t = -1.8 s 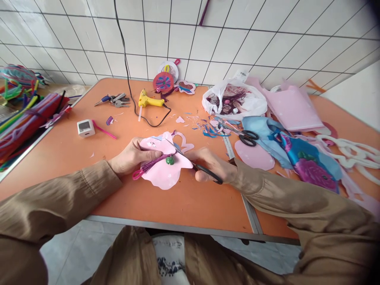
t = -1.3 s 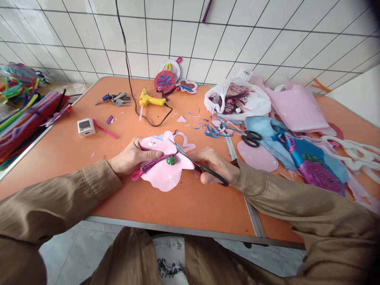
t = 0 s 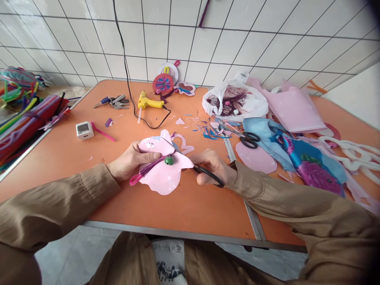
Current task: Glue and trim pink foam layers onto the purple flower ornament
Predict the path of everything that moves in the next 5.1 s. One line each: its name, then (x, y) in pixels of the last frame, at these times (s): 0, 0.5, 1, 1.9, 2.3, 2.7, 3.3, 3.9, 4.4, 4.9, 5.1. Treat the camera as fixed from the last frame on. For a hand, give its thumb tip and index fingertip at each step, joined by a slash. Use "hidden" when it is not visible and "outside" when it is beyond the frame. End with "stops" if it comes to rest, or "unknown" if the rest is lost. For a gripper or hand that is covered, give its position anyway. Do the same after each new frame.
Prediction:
purple flower ornament with pink foam backing and tassel: (161, 165) (164, 163) (165, 163) (168, 162) (168, 163) stops
left hand: (163, 156)/(166, 152) (165, 156)/(169, 149) (166, 156)/(169, 151) (169, 155)/(171, 150) (169, 156)/(172, 151) (170, 158)/(173, 153) stops
right hand: (199, 186)/(181, 172) (199, 183)/(182, 170) (197, 183)/(181, 169) (193, 181)/(185, 169) (201, 179)/(188, 173) (201, 182)/(190, 175) (198, 179)/(184, 171) (197, 177)/(188, 172) (196, 178)/(188, 171) (195, 176)/(189, 171) (196, 174)/(188, 170)

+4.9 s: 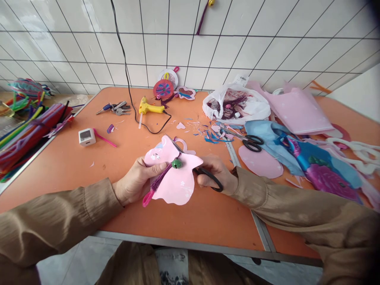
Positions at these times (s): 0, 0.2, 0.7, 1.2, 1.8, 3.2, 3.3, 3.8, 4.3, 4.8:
purple flower ornament with pink foam backing and tassel: (172, 170) (172, 170) (173, 179) (168, 167) (171, 154) (170, 162) (170, 162) (162, 154) (158, 155) (157, 155)
black-handled scissors: (194, 167) (194, 166) (193, 145) (197, 144) (211, 131) (203, 141) (208, 140) (203, 158) (196, 164) (194, 166)
left hand: (172, 165)/(174, 160) (172, 165)/(174, 160) (179, 172)/(178, 175) (165, 155)/(174, 162) (137, 122)/(168, 144) (170, 159)/(170, 155) (170, 159)/(172, 154) (162, 152)/(160, 153) (155, 153)/(156, 149) (157, 153)/(157, 149)
right hand: (196, 183)/(191, 177) (197, 181)/(190, 176) (184, 166)/(184, 148) (188, 160)/(185, 147) (192, 149)/(194, 135) (186, 157)/(192, 146) (190, 153)/(196, 141) (214, 166)/(188, 168) (205, 182)/(185, 177) (202, 184)/(185, 176)

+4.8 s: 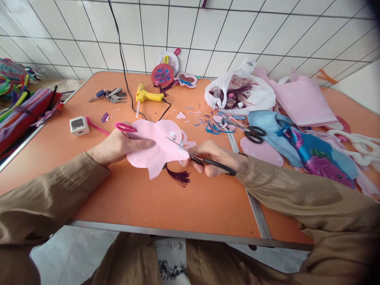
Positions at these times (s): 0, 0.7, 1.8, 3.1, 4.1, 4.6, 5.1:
right hand: (204, 176)/(185, 168) (203, 176)/(187, 169) (201, 177)/(186, 169) (202, 173)/(188, 166) (206, 169)/(187, 164) (205, 171)/(189, 167) (207, 168)/(187, 163)

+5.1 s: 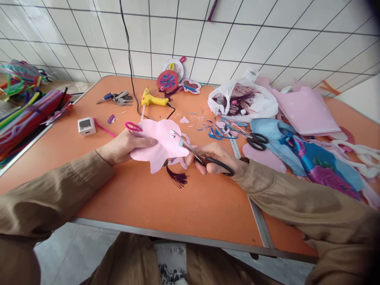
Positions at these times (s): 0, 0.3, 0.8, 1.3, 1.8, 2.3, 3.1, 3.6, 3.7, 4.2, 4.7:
purple flower ornament with pink foam backing and tassel: (159, 143) (164, 151) (173, 156) (165, 146) (159, 142) (159, 145) (156, 146) stops
black-handled scissors: (198, 155) (204, 133) (201, 135) (202, 138) (200, 153) (199, 157) (197, 160) stops
left hand: (160, 142)/(161, 136) (166, 148)/(169, 142) (173, 155)/(175, 149) (164, 145)/(169, 141) (160, 139)/(161, 135) (160, 142)/(162, 137) (157, 142)/(158, 139) (157, 141)/(155, 140) (157, 142)/(155, 140) (155, 142)/(156, 137) (156, 142)/(156, 140)
right hand: (210, 172)/(189, 166) (199, 150)/(188, 139) (192, 140)/(190, 130) (208, 150)/(191, 148) (216, 172)/(189, 167) (212, 173)/(188, 169) (209, 177)/(189, 170) (203, 176)/(187, 169) stops

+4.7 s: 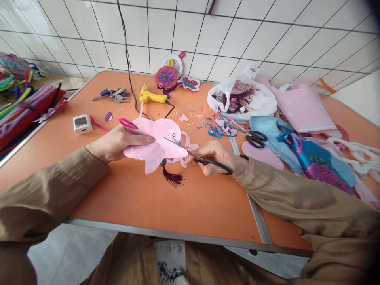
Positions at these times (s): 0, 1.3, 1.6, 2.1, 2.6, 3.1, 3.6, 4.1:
purple flower ornament with pink foam backing and tassel: (154, 143) (161, 140) (163, 141) (164, 141) (165, 143) stops
black-handled scissors: (195, 156) (198, 152) (199, 150) (198, 149) stops
left hand: (155, 141)/(155, 138) (162, 138)/(164, 133) (163, 139)/(163, 134) (164, 139)/(164, 137) (166, 142)/(163, 144) (166, 143)/(163, 142) (163, 142)/(166, 134) (166, 142)/(165, 142)
right hand: (202, 176)/(186, 166) (200, 170)/(187, 161) (197, 165)/(189, 160) (198, 163)/(188, 158) (201, 163)/(187, 159) (199, 163)/(186, 158) stops

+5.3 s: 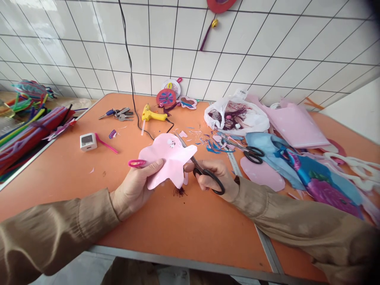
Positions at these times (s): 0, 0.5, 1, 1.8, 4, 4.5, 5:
purple flower ornament with pink foam backing and tassel: (167, 159) (165, 158) (164, 159) (148, 137) (231, 181) (194, 152) (187, 180)
black-handled scissors: (197, 165) (196, 164) (196, 154) (202, 144) hidden hidden hidden
left hand: (166, 159)/(164, 153) (165, 157)/(162, 156) (164, 156)/(166, 155) (147, 139)/(149, 130) (202, 139)/(202, 154) (190, 150)/(176, 157) (178, 163)/(168, 178)
right hand: (197, 179)/(186, 176) (194, 179)/(187, 175) (187, 162)/(189, 150) (198, 155)/(201, 142) (212, 158)/(213, 152) (224, 112)/(200, 137) (187, 168)/(195, 162)

